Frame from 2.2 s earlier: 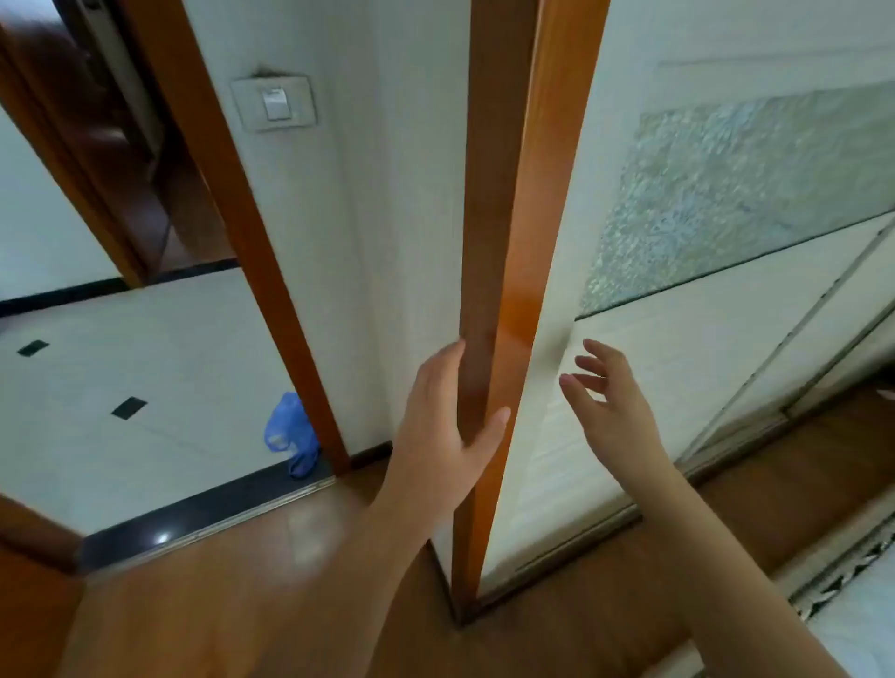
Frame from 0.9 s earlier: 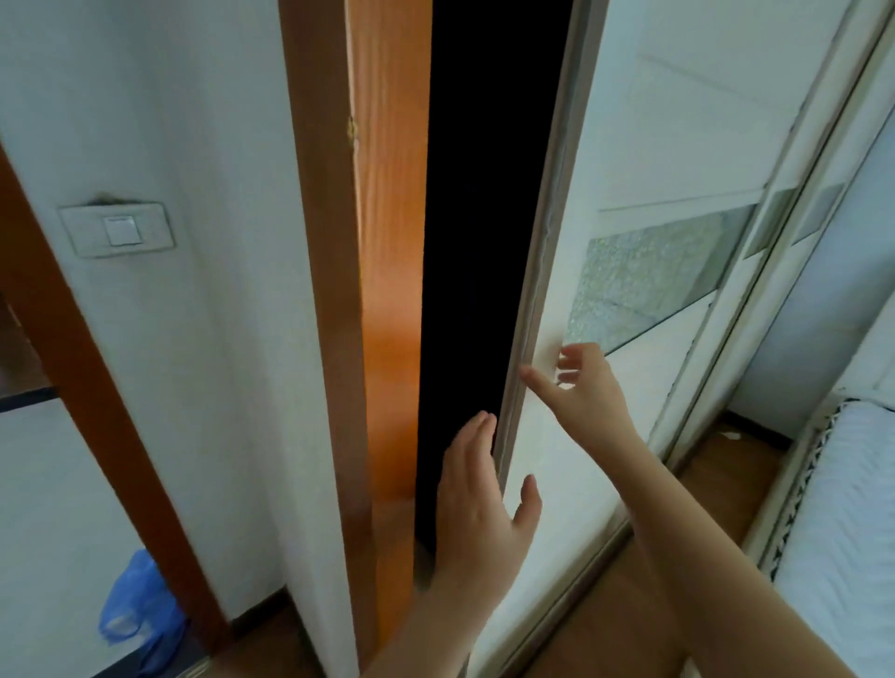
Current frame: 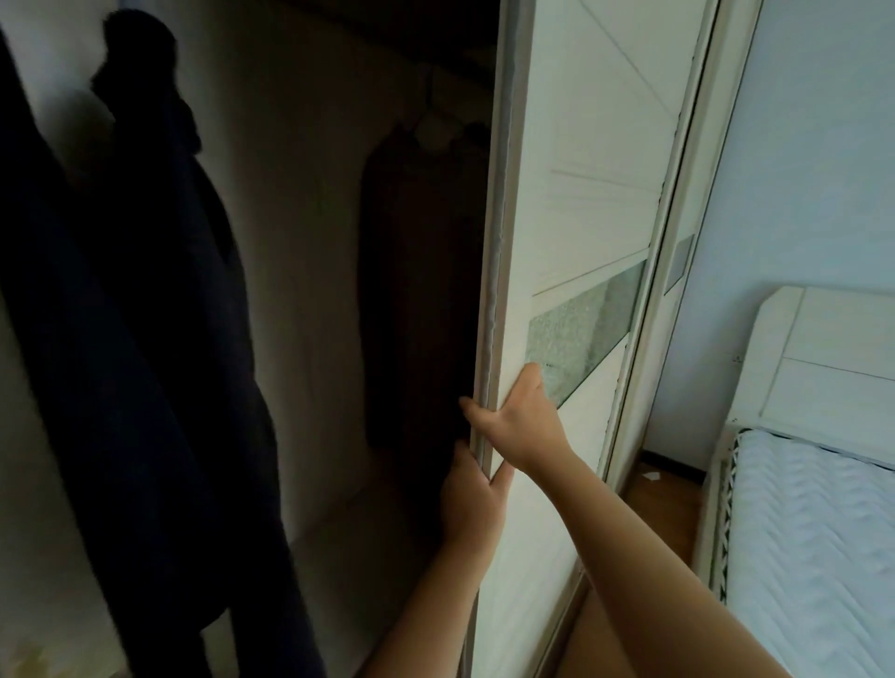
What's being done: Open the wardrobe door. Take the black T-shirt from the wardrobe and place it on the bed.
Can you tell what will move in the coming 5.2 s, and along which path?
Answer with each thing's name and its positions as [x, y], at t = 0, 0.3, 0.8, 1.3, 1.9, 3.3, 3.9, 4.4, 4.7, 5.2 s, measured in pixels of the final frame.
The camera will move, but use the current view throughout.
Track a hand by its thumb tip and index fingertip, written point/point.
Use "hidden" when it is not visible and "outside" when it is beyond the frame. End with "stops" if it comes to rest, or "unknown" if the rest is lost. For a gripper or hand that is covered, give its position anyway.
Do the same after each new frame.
white sliding wardrobe door: [587, 328] [613, 308] [632, 287] [635, 284] [636, 298] stops
black T-shirt on purple hanger: [84, 447] [84, 447] [84, 447] [84, 447] [84, 447] [84, 447] [52, 354] [134, 400] [386, 517] outside
left hand: [514, 453]/[474, 434] [553, 401]/[515, 404] [588, 378]/[545, 388] [589, 387]/[559, 392] [562, 404]/[553, 386] [59, 310]/[21, 270] [77, 314]/[76, 298] [34, 289]/[25, 254] [172, 330]/[183, 278] [478, 508]/[416, 386]
right hand: [460, 396]/[507, 382] [507, 361]/[544, 354] [543, 336]/[575, 332] [551, 330]/[581, 325] [567, 349]/[590, 346] outside [39, 22]/[53, 62] [211, 101]/[214, 146] [473, 309]/[457, 353] unknown

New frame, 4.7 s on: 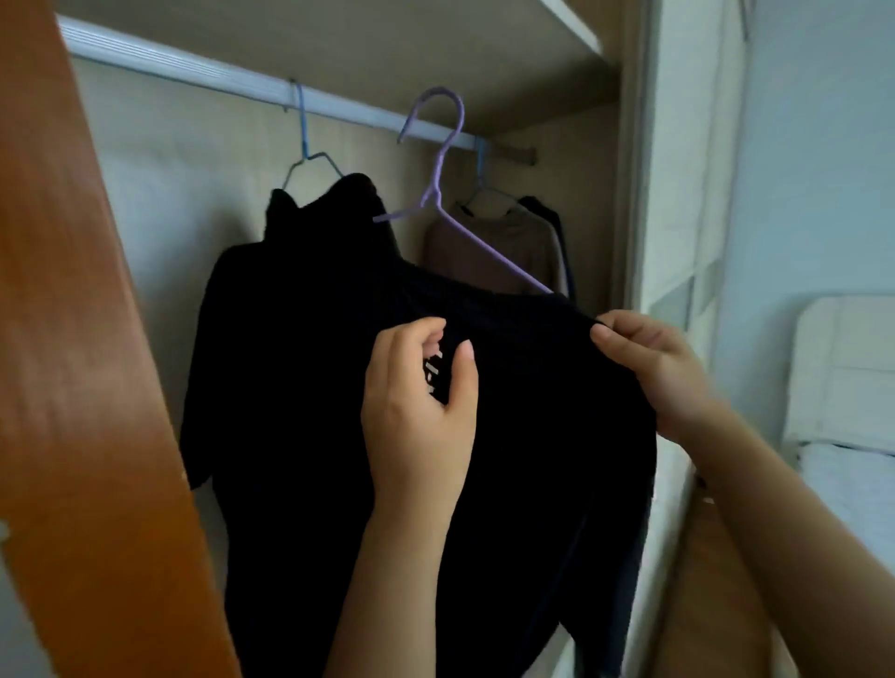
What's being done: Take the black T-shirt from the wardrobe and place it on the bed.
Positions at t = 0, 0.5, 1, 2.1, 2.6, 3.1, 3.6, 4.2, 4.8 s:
black T-shirt on purple hanger: [517, 489] outside hidden hidden hidden hidden hidden hidden hidden
left hand: [466, 346]/[447, 323] [615, 436]/[565, 373] outside unknown
right hand: [586, 328]/[589, 351] outside unknown

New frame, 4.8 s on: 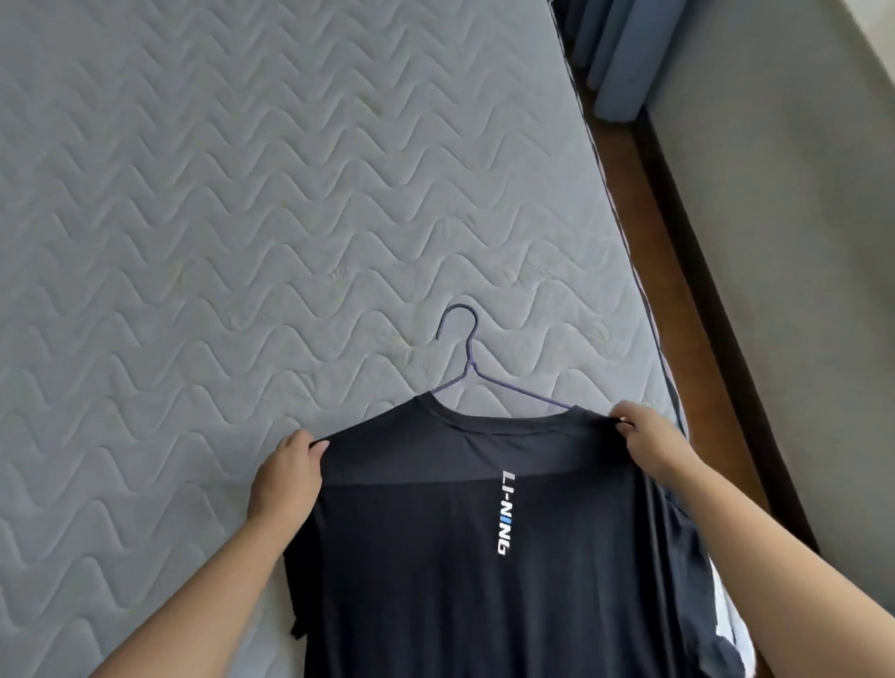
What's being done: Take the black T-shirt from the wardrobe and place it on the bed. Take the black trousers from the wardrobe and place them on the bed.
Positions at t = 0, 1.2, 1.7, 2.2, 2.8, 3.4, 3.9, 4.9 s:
black T-shirt on purple hanger: [489, 587] [452, 374] [456, 373] [460, 375] [462, 382] [473, 468] stops
left hand: [317, 434]/[307, 458] [308, 276]/[306, 287] [304, 277]/[307, 292] [309, 275]/[308, 281] [330, 275]/[312, 267] [319, 496]/[323, 486] outside outside
right hand: [624, 425]/[609, 424] [519, 228]/[520, 238] [479, 227]/[481, 227] [533, 250]/[541, 240] [555, 254]/[556, 238] [589, 502]/[588, 476] outside outside

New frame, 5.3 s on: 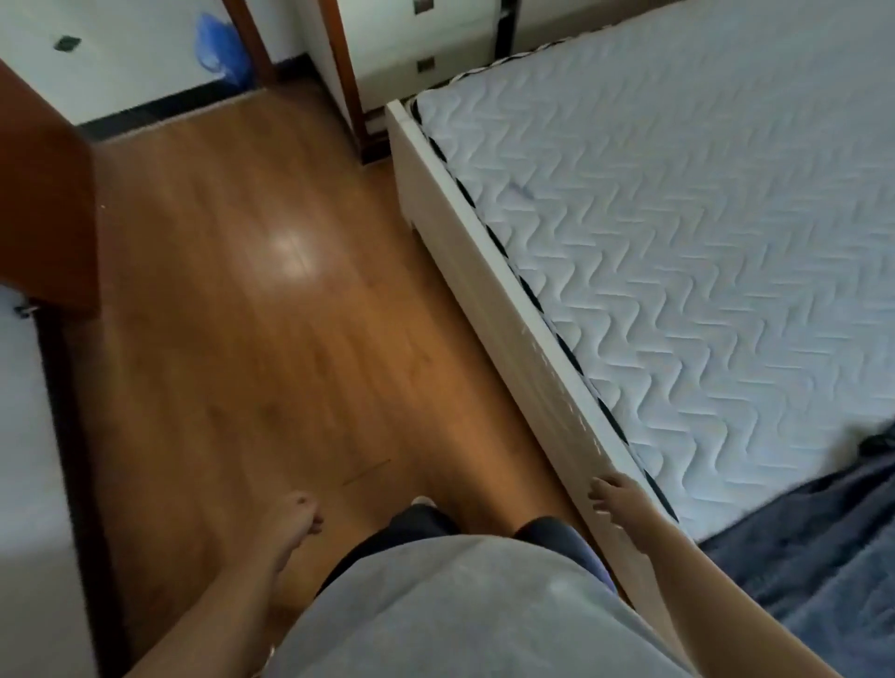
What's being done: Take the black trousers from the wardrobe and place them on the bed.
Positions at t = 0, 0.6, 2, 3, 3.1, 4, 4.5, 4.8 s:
left hand: [316, 498]/[323, 508] [301, 275]/[308, 283] outside outside outside outside outside outside
right hand: [592, 481]/[585, 493] [528, 244]/[529, 256] outside outside outside outside outside outside

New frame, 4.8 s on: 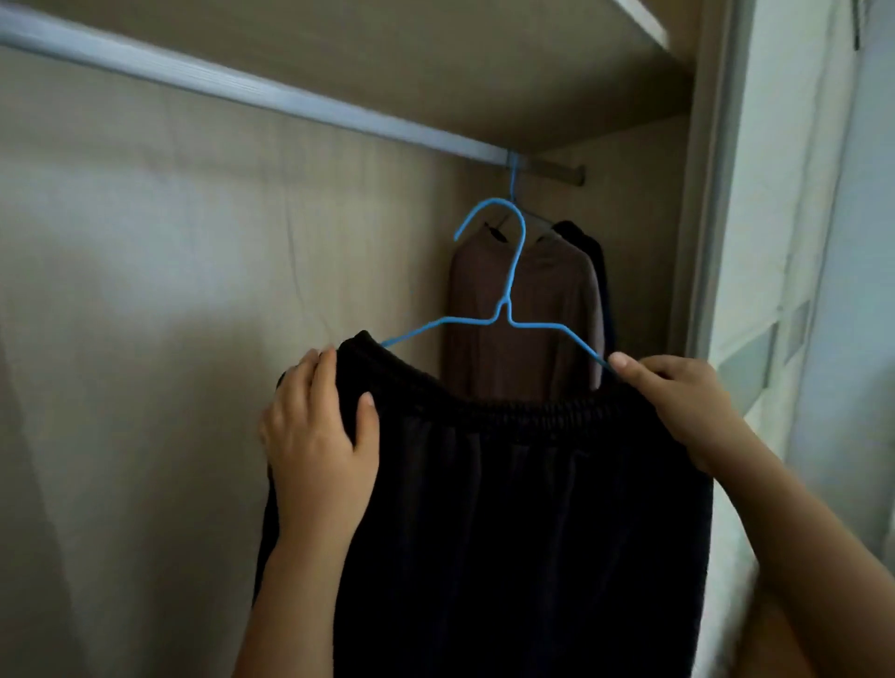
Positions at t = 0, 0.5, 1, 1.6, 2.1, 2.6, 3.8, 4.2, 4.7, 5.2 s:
black trousers on blue hanger: [503, 559] outside outside outside hidden hidden hidden hidden hidden hidden
left hand: [363, 391]/[330, 352] outside outside unknown
right hand: [604, 353]/[629, 396] outside outside unknown

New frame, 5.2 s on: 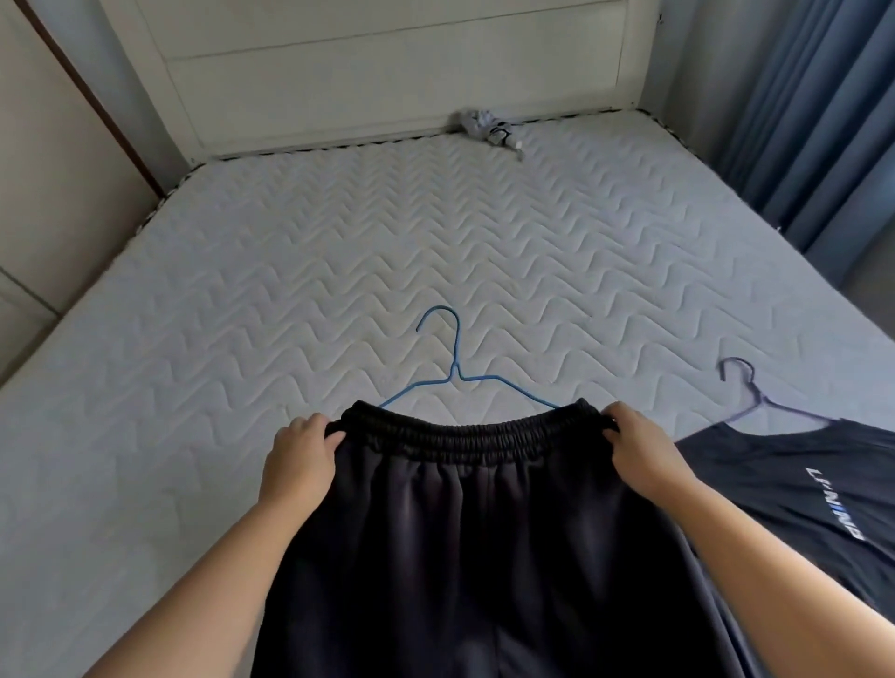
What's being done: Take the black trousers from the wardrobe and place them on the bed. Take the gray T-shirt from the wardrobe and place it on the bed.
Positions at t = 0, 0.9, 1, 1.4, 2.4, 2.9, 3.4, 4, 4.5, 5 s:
black trousers on blue hanger: [482, 587] [483, 577] [482, 591] outside outside outside outside hidden hidden hidden
left hand: [336, 424]/[324, 438] [374, 476]/[354, 467] [373, 504]/[337, 487] outside unknown
right hand: [612, 431]/[604, 426] [575, 462]/[577, 450] [585, 485]/[593, 461] outside unknown

